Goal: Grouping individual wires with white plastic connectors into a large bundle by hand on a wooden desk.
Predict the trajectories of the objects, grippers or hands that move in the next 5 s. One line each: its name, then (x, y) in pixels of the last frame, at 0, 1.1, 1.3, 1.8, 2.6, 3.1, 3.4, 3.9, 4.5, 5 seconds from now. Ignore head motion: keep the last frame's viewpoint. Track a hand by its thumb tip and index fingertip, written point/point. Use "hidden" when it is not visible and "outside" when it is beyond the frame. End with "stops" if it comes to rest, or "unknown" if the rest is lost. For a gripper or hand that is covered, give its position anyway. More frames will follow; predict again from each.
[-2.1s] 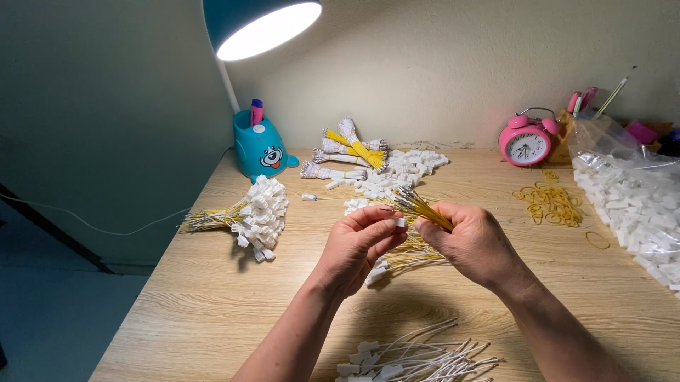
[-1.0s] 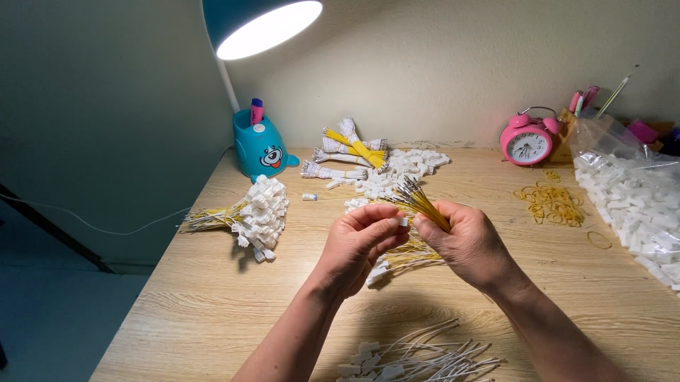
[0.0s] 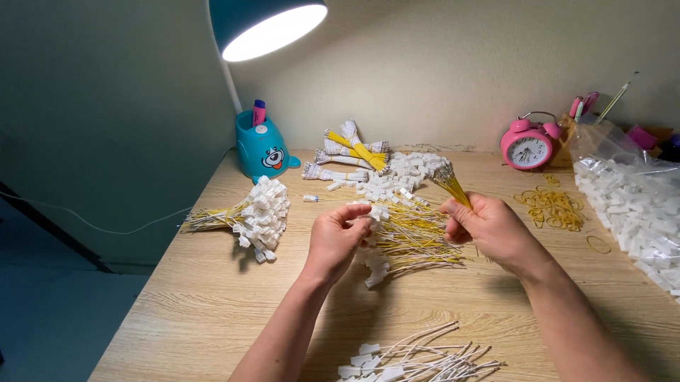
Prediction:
bundle of yellow wires: (459, 193) (435, 215) (433, 215) (437, 213) (435, 217) (434, 220) (433, 221) (437, 218) stops
white wire with plastic connector: hidden hidden hidden hidden hidden (368, 347) (373, 346) (373, 313) (394, 228) (391, 229)
left hand: (372, 223)/(372, 209) (390, 213)/(389, 210) (389, 213)/(388, 208) (399, 218)/(390, 205) (397, 228)/(386, 204) (361, 339)/(361, 326) (365, 353)/(368, 342) (371, 320)/(375, 307) (392, 232)/(384, 203) (388, 232)/(380, 206)
right hand: (445, 202)/(446, 222) (416, 216)/(423, 232) (414, 221)/(419, 232) (411, 217)/(420, 228) (412, 229)/(415, 230) (410, 235)/(415, 232) (409, 235)/(415, 234) (418, 233)/(425, 239) (425, 234)/(430, 240) (424, 233)/(431, 239)

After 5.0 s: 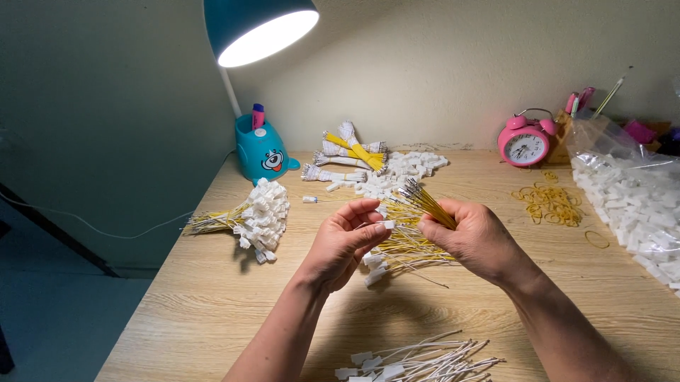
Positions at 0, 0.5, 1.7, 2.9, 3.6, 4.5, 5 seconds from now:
bundle of yellow wires: (437, 212) (436, 212) (426, 220) (463, 192) (422, 221) stops
left hand: (385, 228)/(378, 203) (385, 228)/(377, 203) (391, 231)/(384, 213) (381, 235)/(378, 217) (387, 210)/(388, 211) (397, 219)/(396, 222) (394, 217)/(392, 220)
right hand: (420, 228)/(427, 235) (422, 231)/(428, 236) (414, 234)/(419, 240) (448, 190)/(448, 210) (406, 228)/(425, 250) (400, 220)/(416, 240) (398, 223)/(414, 241)

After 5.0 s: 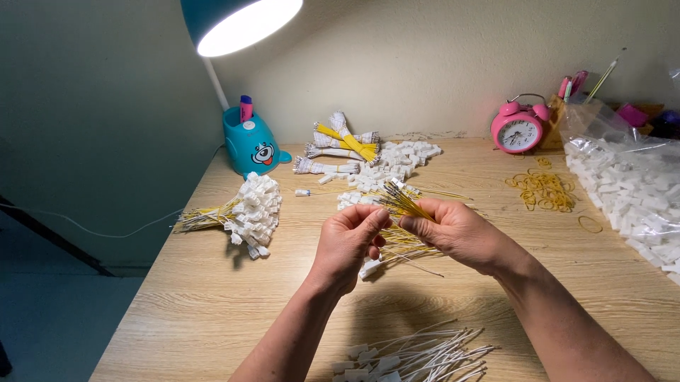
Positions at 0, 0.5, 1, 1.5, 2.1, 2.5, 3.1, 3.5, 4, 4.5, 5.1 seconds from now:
bundle of yellow wires: (415, 211) (421, 200) (426, 194) (426, 195) (432, 194) (431, 197) (426, 201) (431, 198) (426, 204) (423, 206) (417, 208)
white wire with plastic connector: hidden hidden (369, 351) (371, 347) (376, 206) (382, 209) (384, 212) (382, 211) (387, 214) stops
left hand: (387, 210)/(385, 213) (385, 211)/(384, 215) (364, 340)/(364, 328) (354, 346)/(359, 348) (366, 203)/(375, 199) (372, 205)/(382, 201) (376, 210)/(384, 203) (373, 211)/(381, 202) (378, 213)/(386, 205) stops
right hand: (391, 216)/(407, 234) (403, 203)/(413, 219) (412, 197)/(418, 210) (413, 206)/(420, 214) (419, 204)/(420, 220) (418, 204)/(417, 214) (415, 207)/(417, 218) (419, 206)/(422, 216) (420, 212)/(420, 218) (417, 216)/(417, 223) (410, 215)/(412, 225)

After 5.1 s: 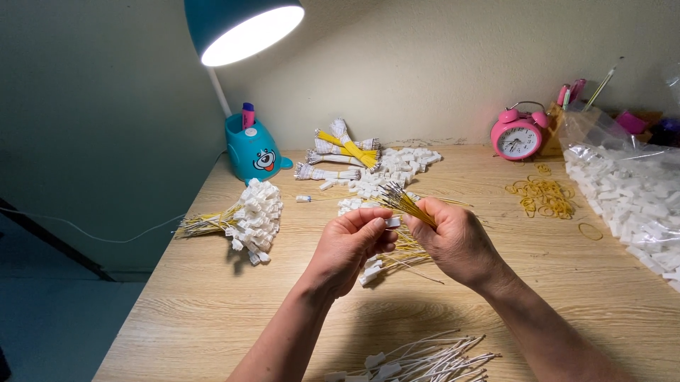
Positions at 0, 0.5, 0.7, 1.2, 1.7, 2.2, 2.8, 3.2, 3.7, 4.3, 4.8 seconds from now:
bundle of yellow wires: (418, 213) (452, 193) (460, 192) (419, 220) (419, 221) (419, 215) (421, 212) (424, 203) (432, 211) (451, 253) (442, 247)
white wire with plastic connector: (392, 222) (371, 212) (368, 210) hidden hidden hidden hidden hidden hidden hidden hidden
left hand: (383, 220)/(389, 214) (358, 214)/(364, 206) (358, 216)/(361, 208) (392, 213)/(390, 199) (390, 218)/(387, 207) (389, 216)/(390, 213) (375, 208)/(377, 201) (377, 210)/(380, 204) (382, 218)/(385, 212) (403, 248)/(406, 245) (396, 243)/(402, 242)
right hand: (410, 220)/(412, 231) (443, 192)/(439, 208) (449, 190)/(453, 212) (405, 226)/(422, 247) (403, 226)/(417, 245) (403, 216)/(413, 235) (405, 215)/(413, 233) (409, 205)/(410, 218) (416, 209)/(415, 225) (436, 258)/(425, 263) (426, 253)/(417, 253)

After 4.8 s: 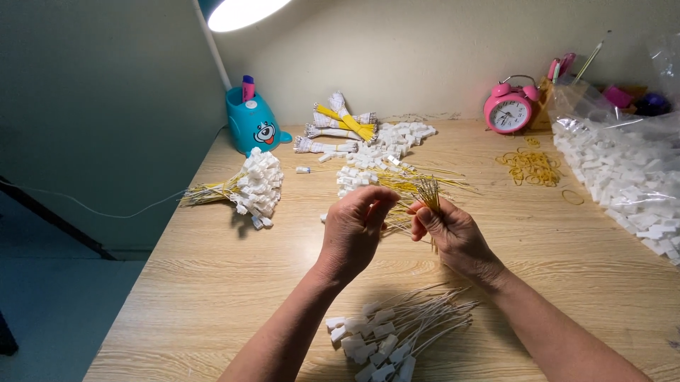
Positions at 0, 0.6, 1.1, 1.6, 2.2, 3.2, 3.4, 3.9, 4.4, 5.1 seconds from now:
bundle of yellow wires: (432, 204) (427, 198) (437, 194) (428, 198) (424, 177) (415, 182) (412, 182) (412, 185) (409, 187) (406, 188)
white wire with plastic connector: hidden hidden hidden (379, 311) (372, 189) (374, 197) (375, 198) (374, 197) (377, 199) (377, 202)
left hand: (390, 198)/(396, 196) (396, 196)/(400, 194) (361, 294)/(359, 286) (370, 310)/(369, 307) (376, 200)/(378, 182) (383, 206)/(382, 188) (383, 208)/(382, 190) (381, 207)/(379, 190) (385, 210)/(382, 193) (386, 210)/(383, 197)
right hand: (418, 210)/(409, 211) (413, 203)/(410, 218) (421, 199)/(431, 214) (416, 207)/(421, 217) (411, 192)/(413, 197) (411, 196)/(418, 202) (413, 195)/(417, 199) (410, 199)/(415, 202) (407, 200)/(413, 203) (405, 204)/(412, 205)

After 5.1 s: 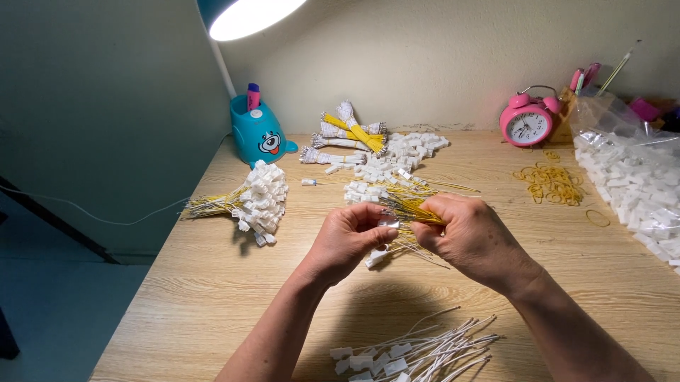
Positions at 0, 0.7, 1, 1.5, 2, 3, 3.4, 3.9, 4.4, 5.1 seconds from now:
bundle of yellow wires: (421, 211) (427, 207) (427, 206) (425, 210) (419, 216) (495, 195) (472, 204) (440, 237) (459, 232) (472, 234)
pile of white wires with connectors: (410, 351) (410, 351) (410, 351) (410, 351) (410, 351) (410, 351) (410, 351) (410, 351) (429, 364) (430, 324)
white wire with plastic connector: (389, 224) (390, 220) (389, 218) (392, 221) (394, 226) (369, 213) hidden hidden hidden hidden
left hand: (398, 233)/(395, 218) (397, 228)/(396, 212) (394, 224)/(393, 209) (397, 227)/(395, 213) (396, 230)/(395, 220) (376, 223)/(374, 207) (384, 217)/(385, 202) (402, 235)/(402, 232) outside/(426, 357) (398, 282)/(405, 271)
right hand: (419, 228)/(427, 231) (423, 228)/(423, 230) (423, 227)/(425, 229) (418, 225)/(426, 229) (414, 231)/(417, 231) (480, 192)/(471, 194) (459, 199)/(444, 205) (420, 236)/(423, 249) (439, 235)/(449, 248) (452, 231)/(456, 246)

